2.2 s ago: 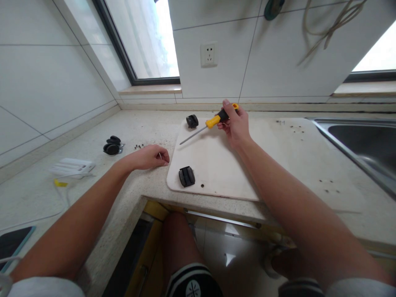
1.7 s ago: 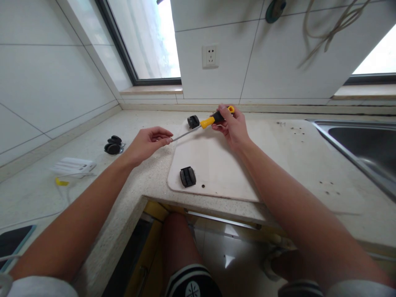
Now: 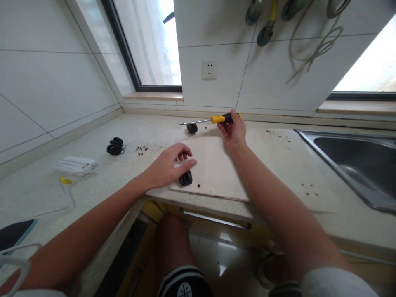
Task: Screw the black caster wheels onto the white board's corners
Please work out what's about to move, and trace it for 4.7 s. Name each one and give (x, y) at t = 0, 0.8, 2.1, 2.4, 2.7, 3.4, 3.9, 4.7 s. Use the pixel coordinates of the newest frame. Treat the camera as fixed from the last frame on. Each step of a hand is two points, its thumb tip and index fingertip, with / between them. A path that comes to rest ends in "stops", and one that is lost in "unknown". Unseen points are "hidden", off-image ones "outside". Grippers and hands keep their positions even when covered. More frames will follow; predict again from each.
yellow and black screwdriver: (217, 120) (210, 133) (155, 138) (148, 142) (146, 143) (146, 145) (141, 143) (149, 145)
small dark screw: (181, 125) (179, 159) (149, 163) (141, 162) (139, 163) (136, 163) (135, 164) hidden
left hand: (193, 159)/(188, 156) (182, 186)/(182, 168) (187, 192)/(193, 181) stops
right hand: (232, 106)/(231, 115) (221, 107)/(223, 117) (137, 125)/(154, 122) (137, 130)/(144, 128) (139, 136)/(139, 129) (145, 136)/(131, 130) (147, 139)/(121, 126) (142, 139)/(138, 127)

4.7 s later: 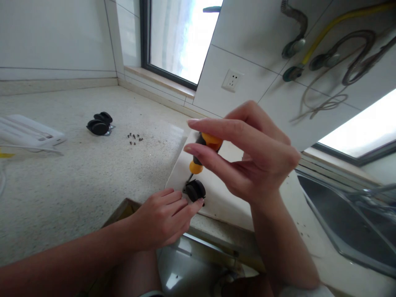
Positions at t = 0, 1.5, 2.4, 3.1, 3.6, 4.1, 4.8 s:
yellow and black screwdriver: (200, 157) (197, 157) (198, 161) (203, 160) (209, 158) (241, 151) (239, 139)
left hand: (190, 212)/(204, 202) (189, 212)/(203, 202) (192, 213)/(205, 200) (191, 213)/(205, 201) (190, 218)/(205, 208) (130, 143)/(132, 145) (152, 140)/(153, 139)
right hand: (190, 145)/(190, 125) (196, 151)/(176, 131) (195, 144)/(197, 135) (197, 150)/(196, 134) (198, 136)/(218, 145) (253, 107)/(257, 135) (260, 100)/(262, 127)

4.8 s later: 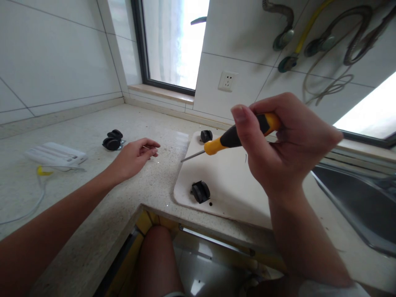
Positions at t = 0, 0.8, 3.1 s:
yellow and black screwdriver: (224, 141) (231, 138) (244, 141)
small dark screw: hidden (174, 159) (191, 169)
left hand: (157, 149)/(158, 148) (176, 162)/(176, 155) (203, 217)/(203, 180)
right hand: (233, 107)/(243, 127) (261, 98)/(253, 118) (278, 86)/(269, 115)

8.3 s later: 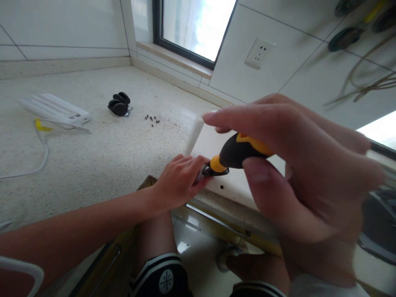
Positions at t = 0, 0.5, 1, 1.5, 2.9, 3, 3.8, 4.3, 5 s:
yellow and black screwdriver: (230, 154) (238, 151) (236, 147) (250, 153) (231, 163) (235, 149) (228, 164) (232, 157) (221, 162)
left hand: (208, 176)/(209, 167) (206, 174)/(209, 166) (207, 174)/(209, 166) (206, 174)/(208, 168) (205, 180)/(207, 164) (205, 180)/(207, 163) (202, 176)/(201, 171) (204, 177)/(205, 168) (203, 177)/(203, 168)
right hand: (237, 149)/(210, 134) (241, 153)/(220, 113) (246, 135)/(213, 111) (225, 150)/(225, 124) (217, 165)/(232, 134) (222, 170)/(229, 136) (211, 150)/(227, 128) (220, 170)/(220, 132) (215, 164)/(217, 131)

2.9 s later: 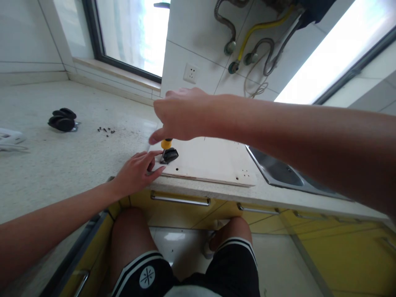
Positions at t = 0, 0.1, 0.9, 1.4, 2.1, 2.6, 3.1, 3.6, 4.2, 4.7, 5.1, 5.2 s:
yellow and black screwdriver: (166, 142) (167, 133) (162, 141) (165, 138) (158, 141) (162, 138) (158, 137) (165, 138) (162, 137) (250, 139) hidden hidden
left hand: (163, 166)/(163, 155) (163, 166)/(163, 155) (160, 165)/(160, 162) (161, 164)/(162, 159) (161, 165)/(160, 159) (161, 164)/(160, 160) (161, 165)/(159, 159) (162, 164)/(162, 156) (162, 164)/(161, 156) (160, 161)/(154, 144) (166, 159)/(153, 140) (167, 159)/(153, 139)
right hand: (156, 143)/(164, 125) (160, 146)/(163, 127) (146, 132)/(158, 121) (157, 145)/(156, 125) (152, 141)/(153, 124) (156, 146)/(152, 126) (155, 147)/(151, 130) (151, 137)/(164, 123) (145, 136)/(165, 125) (255, 150)/(257, 145) unknown

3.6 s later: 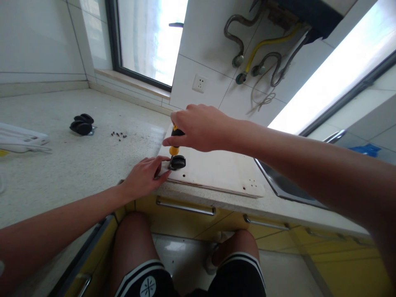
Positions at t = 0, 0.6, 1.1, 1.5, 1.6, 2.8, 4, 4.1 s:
yellow and black screwdriver: (175, 145) (173, 145) (258, 149) hidden hidden (256, 168) (258, 169) (260, 166)
white board: (210, 167) (210, 167) (210, 167) (214, 161) (214, 161) (200, 157) stops
black caster wheel: (178, 163) (178, 163) (177, 164) (173, 166) (173, 165) (144, 160) stops
black caster wheel: (82, 128) (82, 128) (82, 128) (82, 128) (82, 128) (82, 128) (103, 119) (122, 114)
left hand: (170, 171)/(169, 162) (169, 170)/(169, 162) (168, 167)/(162, 150) (174, 166)/(162, 146) (174, 166)/(162, 145) (119, 133)/(117, 135) (112, 119)/(97, 113) (126, 116)/(116, 108)
right hand: (163, 144)/(175, 132) (158, 144)/(176, 133) (263, 160)/(264, 155) unknown

